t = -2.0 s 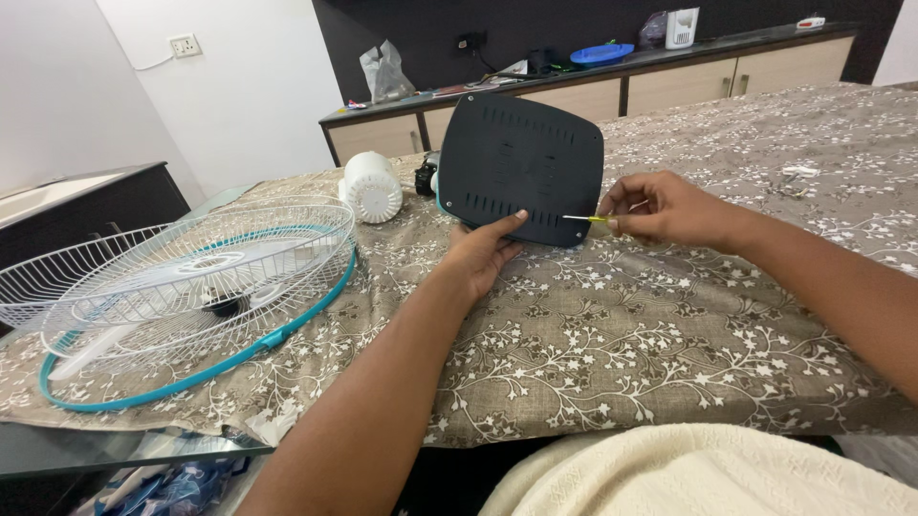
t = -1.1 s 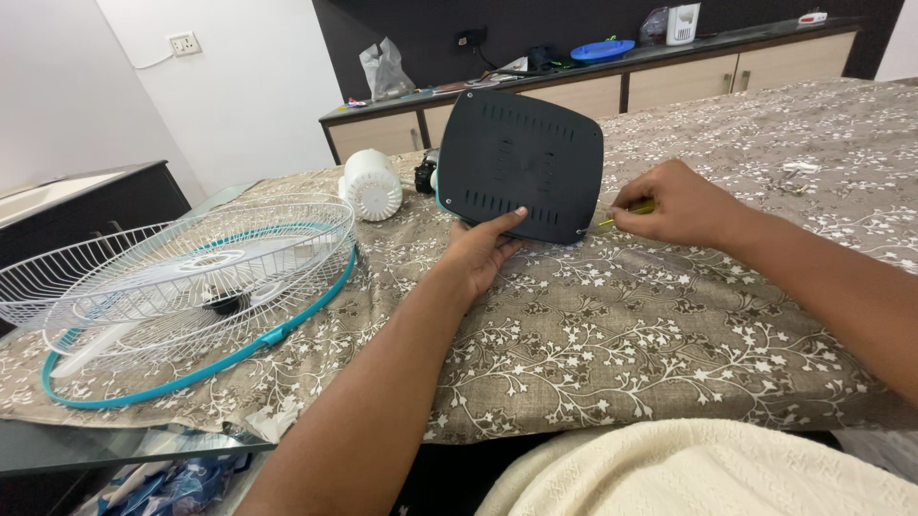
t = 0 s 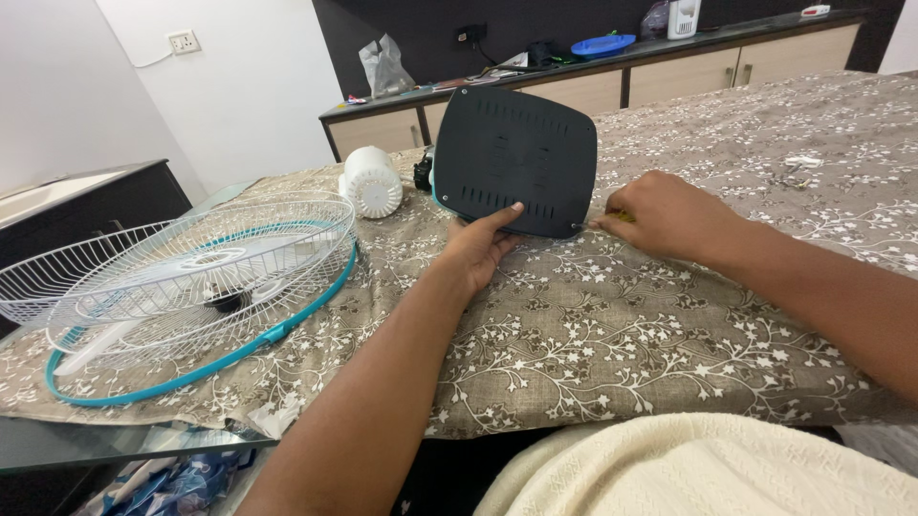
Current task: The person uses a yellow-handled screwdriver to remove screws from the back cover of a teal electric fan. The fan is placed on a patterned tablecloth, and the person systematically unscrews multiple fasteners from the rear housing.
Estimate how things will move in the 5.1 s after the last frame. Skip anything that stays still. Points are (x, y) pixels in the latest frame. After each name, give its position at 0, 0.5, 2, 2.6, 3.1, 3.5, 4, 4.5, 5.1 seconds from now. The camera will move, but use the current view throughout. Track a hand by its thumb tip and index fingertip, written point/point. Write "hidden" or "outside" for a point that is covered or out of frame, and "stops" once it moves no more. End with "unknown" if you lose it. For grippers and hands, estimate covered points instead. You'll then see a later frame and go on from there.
yellow-handled screwdriver: (614, 216) (614, 216) (595, 225) (589, 218) (607, 213) (586, 222) stops
left hand: (518, 209)/(484, 206) (517, 209)/(483, 205) (518, 207)/(484, 208) (531, 207)/(527, 203) (533, 206)/(528, 202) (530, 207)/(525, 201) (532, 206)/(524, 203) (532, 208)/(524, 201) (540, 207)/(509, 202)
right hand: (602, 229)/(615, 220) (595, 228)/(613, 215) (595, 227)/(614, 230) (604, 229)/(609, 224) (608, 227)/(606, 210) (593, 232)/(606, 227) (600, 229)/(607, 219) (591, 225)/(605, 229) (605, 235)/(591, 221)

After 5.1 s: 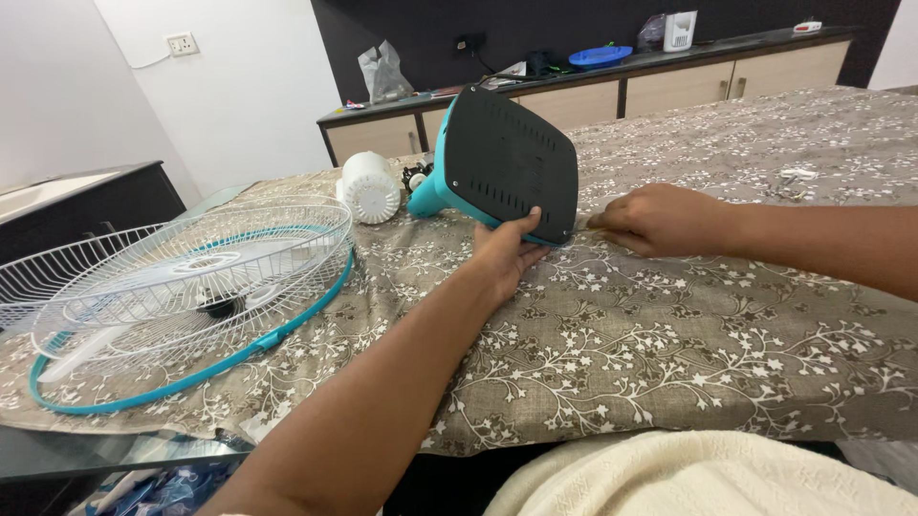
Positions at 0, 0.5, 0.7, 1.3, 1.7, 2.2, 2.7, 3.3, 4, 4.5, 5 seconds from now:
teal fan body with black base cover: (506, 166) (511, 165) (512, 165) (507, 162) (507, 163) (509, 162) (502, 168) (494, 168) (484, 173) (490, 172) (492, 172)
yellow-handled screwdriver: (588, 228) (592, 229) (591, 231) (589, 235) (756, 184) (830, 192) (781, 212) (652, 207) (578, 205) stops
left hand: (539, 213)/(507, 208) (538, 213)/(512, 210) (538, 213)/(511, 210) (534, 212)/(508, 206) (524, 207)/(501, 205) (531, 214)/(505, 206) (481, 177)/(473, 184) (510, 215)/(487, 198) (491, 223)/(472, 209) (503, 225)/(485, 205) (504, 224)/(483, 205)
right hand: (604, 243)/(590, 228) (593, 232)/(590, 230) (596, 228)/(597, 239) (601, 225)/(591, 248) (731, 200)/(740, 188) (788, 213)/(788, 207) (759, 240)/(758, 233) (639, 229)/(640, 226) (569, 225)/(568, 218) stops

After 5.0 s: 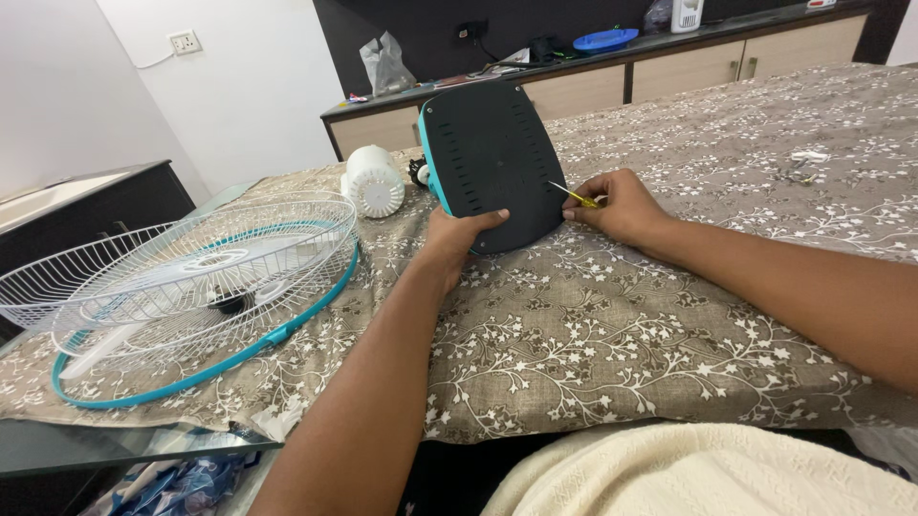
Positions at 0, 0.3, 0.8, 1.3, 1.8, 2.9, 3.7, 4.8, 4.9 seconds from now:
yellow-handled screwdriver: (579, 198) (579, 195) (575, 200) (583, 185) (616, 185) (606, 195) (602, 186) (598, 165) (598, 166)
right hand: (568, 217)/(570, 212) (565, 213)/(570, 208) (564, 215)/(572, 206) (588, 193)/(585, 186) (606, 198)/(603, 193) (602, 209)/(598, 193) (598, 195)/(598, 185) (596, 157)/(601, 156) (596, 158)/(602, 159)

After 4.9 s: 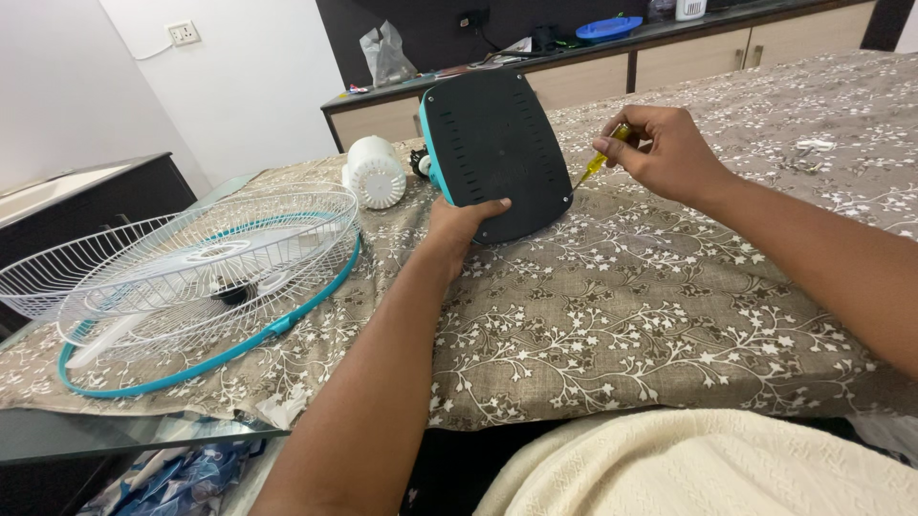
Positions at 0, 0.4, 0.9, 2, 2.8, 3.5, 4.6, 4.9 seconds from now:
yellow-handled screwdriver: (601, 156) (596, 163) (606, 172) (609, 170) (611, 168) (608, 173) (606, 176) (603, 193)
right hand: (599, 148)/(605, 149) (593, 157)/(600, 153) (598, 154)/(611, 153) (596, 178)/(611, 177) (596, 180)/(624, 173) (598, 179)/(609, 177) (597, 188)/(609, 175) (595, 208)/(599, 193)

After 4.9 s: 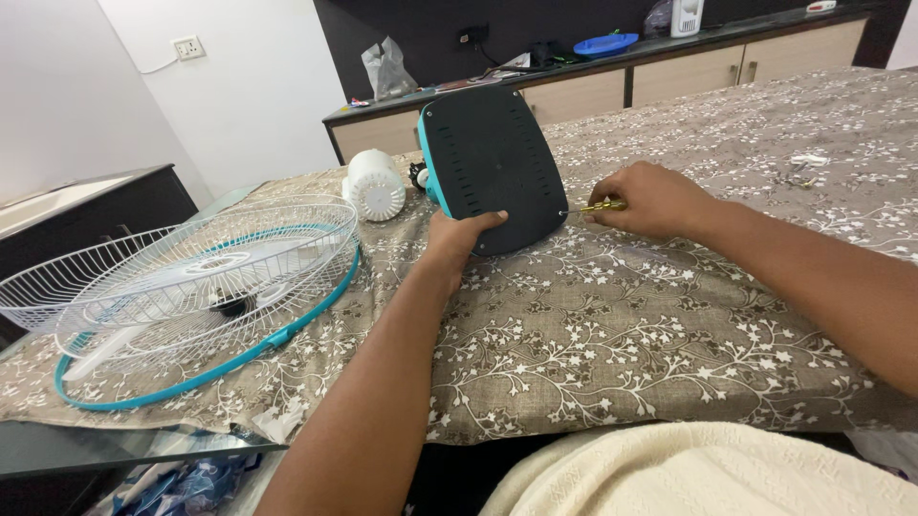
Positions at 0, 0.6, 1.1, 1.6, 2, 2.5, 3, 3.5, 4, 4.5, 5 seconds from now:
yellow-handled screwdriver: (601, 206) (603, 198) (593, 203) (584, 206) (584, 207) (591, 207) (607, 202) (605, 204) (603, 204) (599, 200) (582, 208)
right hand: (593, 221)/(597, 207) (594, 211)/(598, 200) (587, 213)/(591, 206) (580, 205)/(592, 207) (579, 201)/(596, 208) (587, 204)/(597, 212) (598, 215)/(597, 203) (600, 218)/(589, 206) (599, 218)/(590, 205) (590, 214)/(584, 206) (582, 209)/(580, 209)

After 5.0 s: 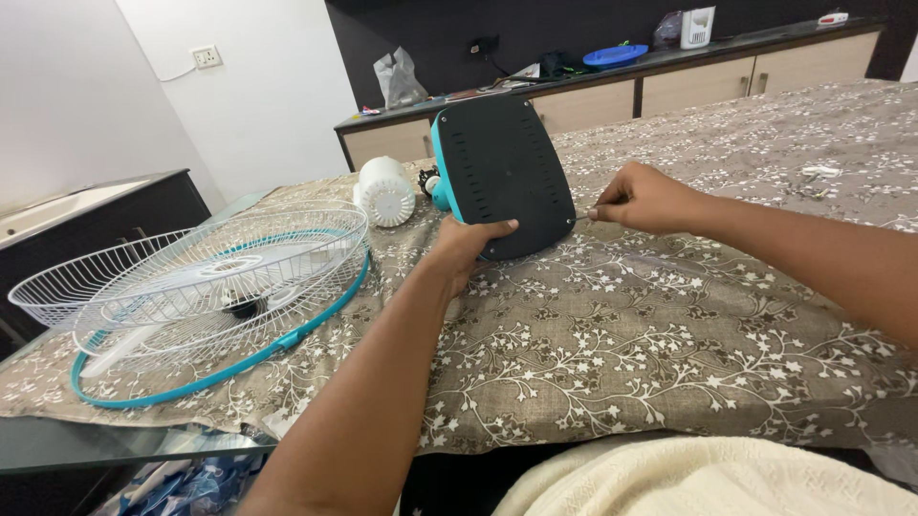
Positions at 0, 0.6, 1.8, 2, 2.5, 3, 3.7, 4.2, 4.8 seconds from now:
teal fan body with black base cover: (502, 176) (504, 173) (504, 175) (505, 174) (506, 173) (503, 168) (481, 185) (471, 189) (501, 188)
yellow-handled screwdriver: (592, 215) (601, 211) (590, 216) (590, 218) (598, 224) (617, 202) (628, 192) (626, 194) (617, 213)
left hand: (516, 226)/(501, 207) (517, 226)/(498, 210) (518, 226)/(500, 208) (518, 226)/(502, 206) (518, 222)/(500, 208) (505, 207)/(476, 186) (437, 161)/(391, 149) (447, 173)/(418, 182) (481, 183)/(461, 178)
right hand: (592, 215)/(590, 216) (604, 224)/(604, 219) (594, 217)/(592, 217) (594, 216)/(593, 216) (597, 229)/(596, 227) (623, 205)/(617, 216) (633, 196)/(627, 206) (628, 201)/(627, 207) (624, 216)/(610, 210)

